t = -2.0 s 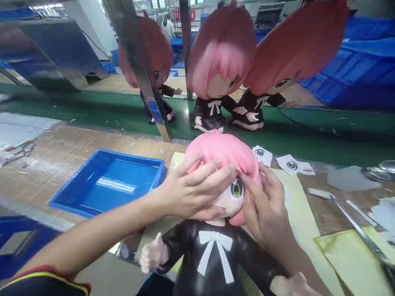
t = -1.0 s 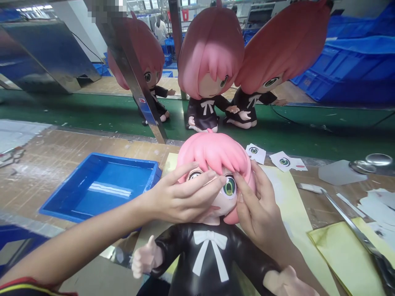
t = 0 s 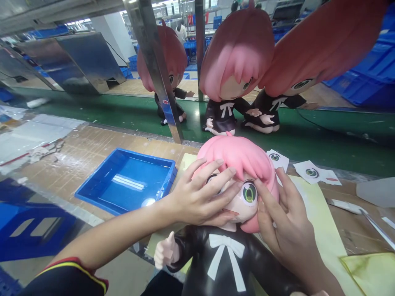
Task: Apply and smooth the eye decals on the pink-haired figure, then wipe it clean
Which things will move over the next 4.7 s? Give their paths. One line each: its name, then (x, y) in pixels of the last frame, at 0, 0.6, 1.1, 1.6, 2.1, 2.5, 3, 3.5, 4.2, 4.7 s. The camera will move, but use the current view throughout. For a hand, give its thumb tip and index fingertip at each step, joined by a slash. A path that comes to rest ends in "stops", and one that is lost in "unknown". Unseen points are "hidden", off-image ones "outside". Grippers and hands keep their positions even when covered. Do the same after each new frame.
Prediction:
black-handled scissors: (383, 235) (383, 235) (383, 235) outside outside outside stops
left hand: (237, 219)/(240, 186) (235, 214)/(235, 190) (243, 227)/(253, 212) (164, 188)/(175, 195) (175, 229)/(182, 240) (178, 231)/(184, 249) (177, 233)/(183, 247) (178, 231)/(182, 252) (177, 232)/(181, 254) (161, 204)/(183, 208)
right hand: (259, 204)/(258, 181) (262, 208)/(249, 196) (263, 206)/(270, 187) unknown

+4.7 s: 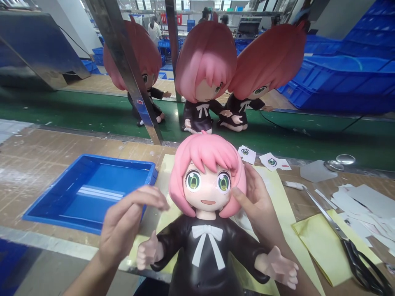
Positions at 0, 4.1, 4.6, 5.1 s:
folded yellow paper sheet: (327, 248) hidden hidden (233, 224)
left hand: (139, 207)/(163, 208) (161, 191)/(159, 204) (158, 196)/(164, 224) (166, 185)/(178, 197)

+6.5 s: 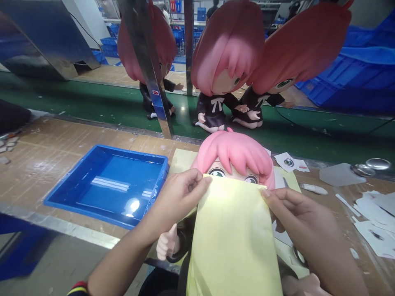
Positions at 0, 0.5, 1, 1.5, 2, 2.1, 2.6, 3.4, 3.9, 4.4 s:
folded yellow paper sheet: (235, 238) (234, 238) (233, 238) (233, 239) (214, 263) (214, 263) (215, 263) (216, 260) (216, 260) (229, 238)
left hand: (212, 177)/(196, 193) (211, 176)/(196, 193) (210, 176)/(197, 192) (208, 187)/(193, 203) (214, 224)/(189, 236) (213, 222)/(188, 235) (216, 226)/(191, 238) (219, 220)/(196, 238) (213, 222)/(197, 239) (212, 178)/(199, 194)
right hand: (263, 191)/(267, 210) (261, 189)/(267, 213) (260, 191)/(264, 212) (288, 195)/(273, 201) (259, 200)/(251, 174) (258, 199)/(250, 174) (253, 196)/(250, 171) (250, 202)/(245, 179) (251, 203)/(245, 181) (261, 198)/(262, 210)

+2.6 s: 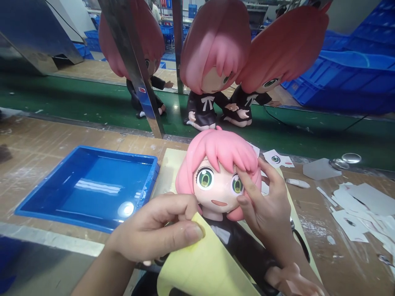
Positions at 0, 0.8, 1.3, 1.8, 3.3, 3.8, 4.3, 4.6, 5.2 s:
folded yellow paper sheet: (201, 265) (201, 262) (201, 262) (216, 238) (253, 220) (298, 239) (347, 259) stops
left hand: (200, 227)/(176, 242) (202, 222)/(180, 242) (197, 224)/(182, 242) (199, 178)/(187, 195) (182, 168)/(182, 188) (164, 209)/(165, 230) (173, 211)/(171, 231) (174, 209)/(169, 229) (171, 212)/(171, 232)
right hand: (240, 194)/(238, 169) (237, 200)/(232, 178) (238, 202)/(233, 180) (248, 196)/(249, 208) (279, 192)/(275, 198) unknown

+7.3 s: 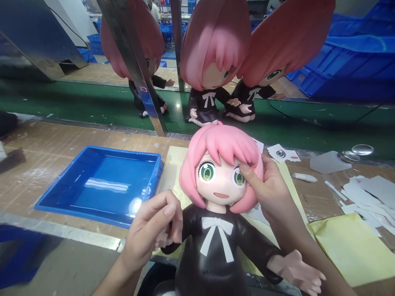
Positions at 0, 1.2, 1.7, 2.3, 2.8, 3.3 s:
folded yellow paper sheet: (351, 248) hidden hidden (222, 207) (222, 228) (225, 229)
left hand: (173, 204)/(174, 223) (177, 203)/(175, 222) (176, 177)/(183, 206) (197, 172)/(194, 171) (203, 174)/(188, 192) (203, 172)/(186, 191)

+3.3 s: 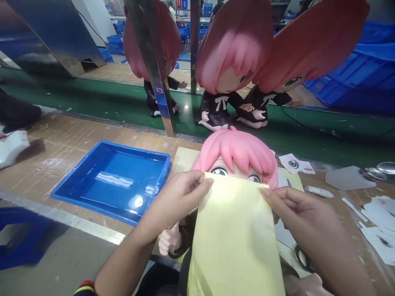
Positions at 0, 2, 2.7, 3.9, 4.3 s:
folded yellow paper sheet: (236, 238) (387, 268) (378, 288) stops
white wiping cloth: (284, 234) (284, 234) (278, 218) hidden hidden
left hand: (216, 177)/(197, 194) (183, 172)/(179, 192) (161, 171)/(161, 187) unknown
right hand: (261, 190)/(269, 212) outside (255, 190)/(260, 194) unknown

